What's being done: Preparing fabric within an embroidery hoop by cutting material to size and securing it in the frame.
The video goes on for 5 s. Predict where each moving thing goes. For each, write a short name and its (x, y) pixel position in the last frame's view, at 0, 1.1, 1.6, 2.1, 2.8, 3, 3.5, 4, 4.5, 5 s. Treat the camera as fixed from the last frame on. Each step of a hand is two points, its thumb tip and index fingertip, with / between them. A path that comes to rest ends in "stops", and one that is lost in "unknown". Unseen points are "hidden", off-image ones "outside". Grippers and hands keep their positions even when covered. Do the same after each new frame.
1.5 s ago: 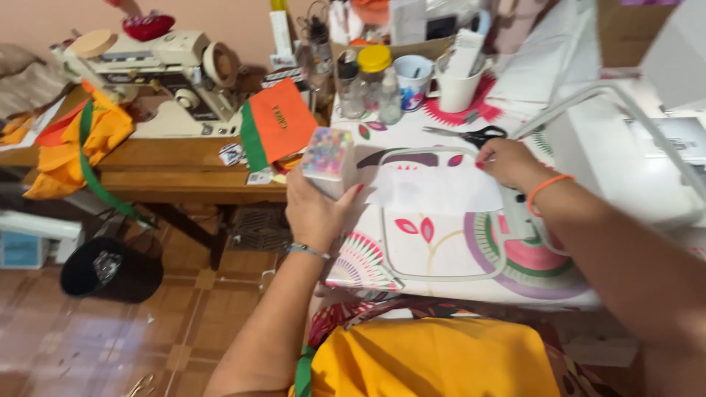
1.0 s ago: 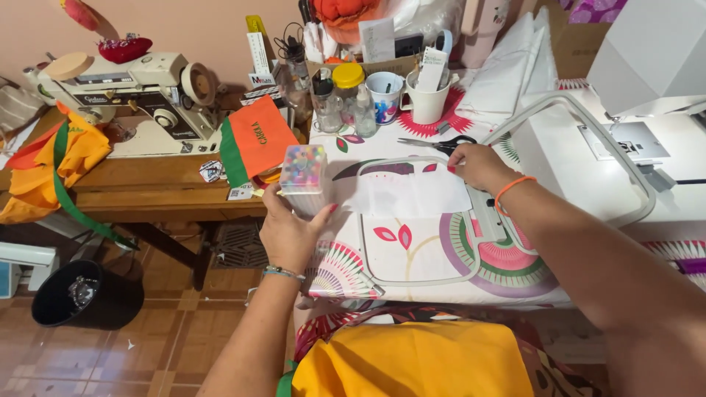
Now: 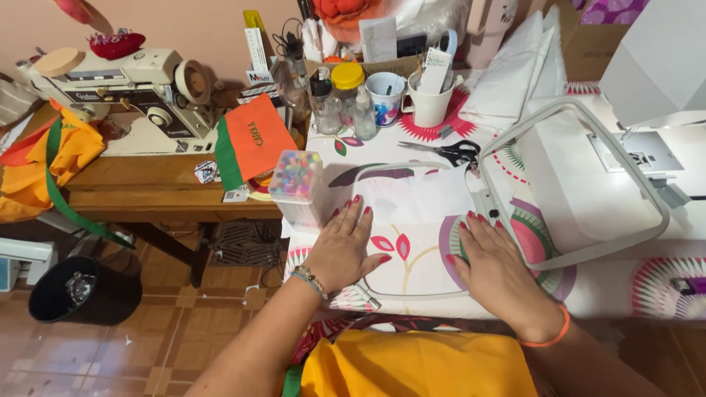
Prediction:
black-handled scissors: (447, 151) (441, 132) (463, 131) stops
yellow gathered apron with green ties: (414, 366) (414, 366) (414, 366) outside (411, 229) (414, 208) (420, 205) (407, 208) (410, 205) (403, 204)
left hand: (389, 257)/(368, 214) (379, 252)/(367, 211) (380, 250)/(368, 210) outside (324, 183)/(319, 180) (332, 148)/(325, 147) (340, 119)/(335, 121) (366, 122)/(362, 120) (366, 137)/(357, 128) (386, 184)/(395, 164)
right hand: (454, 258)/(462, 229) (459, 136)/(456, 136) outside unknown

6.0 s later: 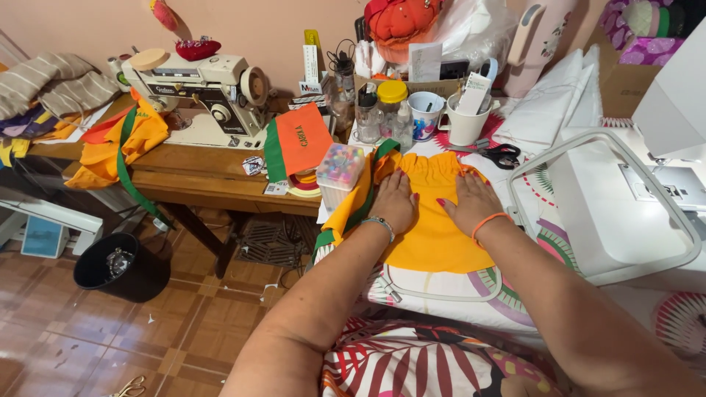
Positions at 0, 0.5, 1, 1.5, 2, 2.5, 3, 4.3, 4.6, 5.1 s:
yellow gathered apron with green ties: (428, 215) (431, 214) (444, 211) (444, 214) (442, 219) (440, 215) (443, 206) (428, 177) (430, 192) (429, 198)
left hand: (415, 192)/(404, 175) (411, 196)/(408, 175) (442, 221)/(443, 198) (430, 168)/(438, 153) (443, 166)/(436, 154) (443, 150)/(439, 149) (451, 136)/(447, 135) (452, 220)/(454, 214) (433, 213)/(422, 190) (421, 207)/(414, 182)
right hand: (442, 197)/(459, 177) (452, 191)/(461, 174) (659, 231)/(649, 219) (698, 279)/(684, 308) (664, 282)/(653, 315) (642, 286)/(646, 308) (639, 289)/(641, 301) (474, 264)/(481, 228) (465, 253)/(481, 224) (477, 228)/(473, 206)

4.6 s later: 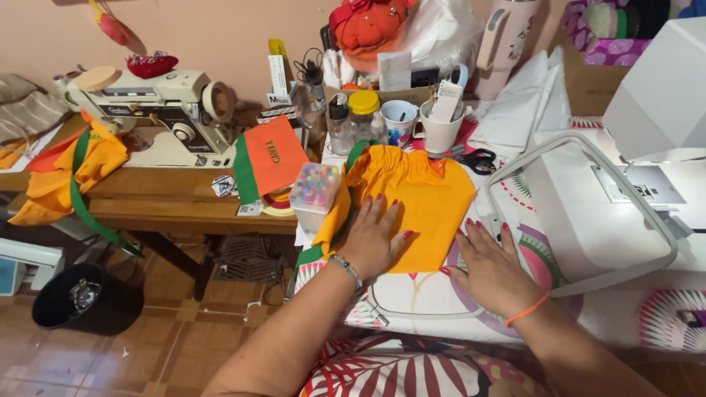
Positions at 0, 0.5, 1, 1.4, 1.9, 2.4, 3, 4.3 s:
left hand: (411, 231)/(399, 206) (399, 221)/(390, 196) (399, 221)/(390, 196) (395, 216)/(387, 193) (427, 225)/(424, 199) (425, 225)/(405, 194) (415, 217)/(394, 193) (415, 246)/(413, 216)
right hand: (446, 268)/(459, 236) (456, 242)/(451, 219) (456, 200)/(462, 203) (428, 212)/(441, 186) (428, 214)/(445, 189) (429, 200)/(433, 182) (420, 208)/(440, 185) (602, 251)/(603, 248)

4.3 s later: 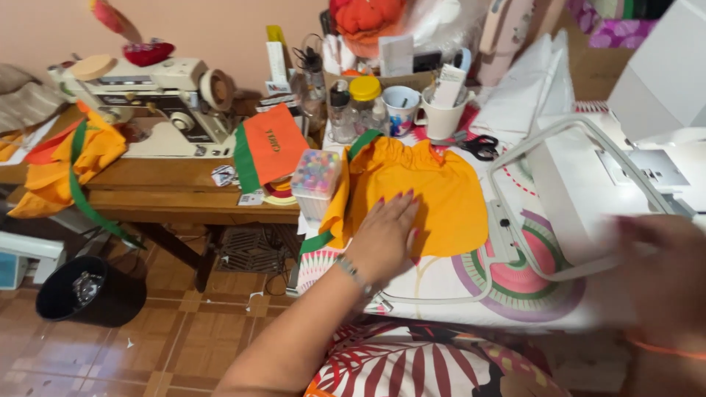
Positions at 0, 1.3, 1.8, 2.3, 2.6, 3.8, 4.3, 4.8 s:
gray inner hoop frame: (579, 196) (455, 239) (424, 229) (425, 228) (425, 229) (423, 237) stops
left hand: (419, 230)/(418, 200) (397, 266)/(399, 232) (378, 211)/(364, 186) (373, 216)/(368, 189) (380, 215)/(369, 192) (378, 192)/(384, 171) (378, 176)/(380, 168) (377, 185)/(379, 170)
right hand: (609, 234)/(610, 231) (540, 279)/(538, 252) (488, 281)/(475, 263) (487, 207)/(471, 190) (472, 201)/(457, 184) stops

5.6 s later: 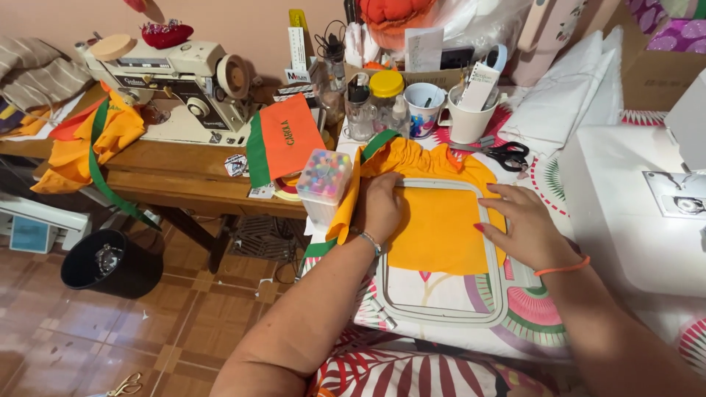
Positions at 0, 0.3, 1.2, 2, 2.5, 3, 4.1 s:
left hand: (394, 195)/(400, 174) (393, 194)/(402, 173) (393, 198)/(400, 177) (393, 195)/(397, 174) (391, 195)/(398, 173) (396, 170)/(395, 168) (407, 208)/(398, 180)
right hand: (485, 221)/(480, 201) (501, 216)/(519, 218) (497, 236)/(508, 248) (476, 211)/(468, 192) (482, 211)/(474, 193) (482, 210)/(476, 192) (468, 278)/(472, 245)

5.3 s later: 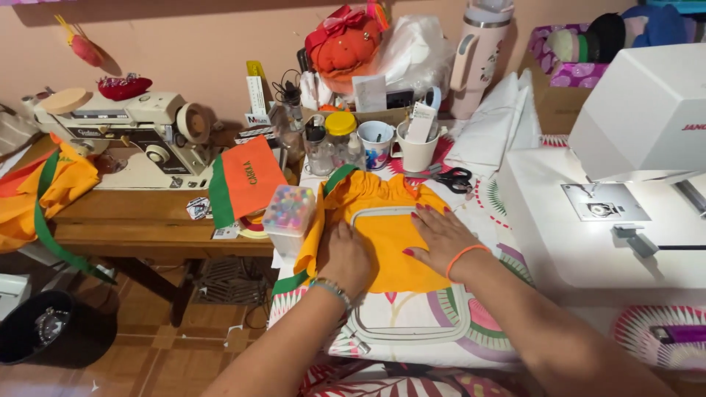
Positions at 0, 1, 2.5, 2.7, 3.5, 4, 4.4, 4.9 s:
small gray hoop clip: (643, 245) (626, 238) (348, 242) stops
small gray hoop clip: (624, 232) hidden hidden hidden (474, 246) (452, 229) (446, 217) (442, 228)
left hand: (366, 254)/(356, 231) (356, 275)/(351, 259) (352, 273)/(347, 248) (354, 279)/(350, 264) (427, 264)/(442, 246) (420, 237)/(442, 208) (428, 246)/(432, 200) (437, 247)/(445, 211)
right hand: (405, 250)/(413, 219) (607, 233)/(617, 213) (365, 239)/(344, 238) (389, 225)/(385, 219) (481, 245)/(474, 231) (456, 235)/(454, 224) (450, 222)/(453, 221) (445, 234)/(446, 225)

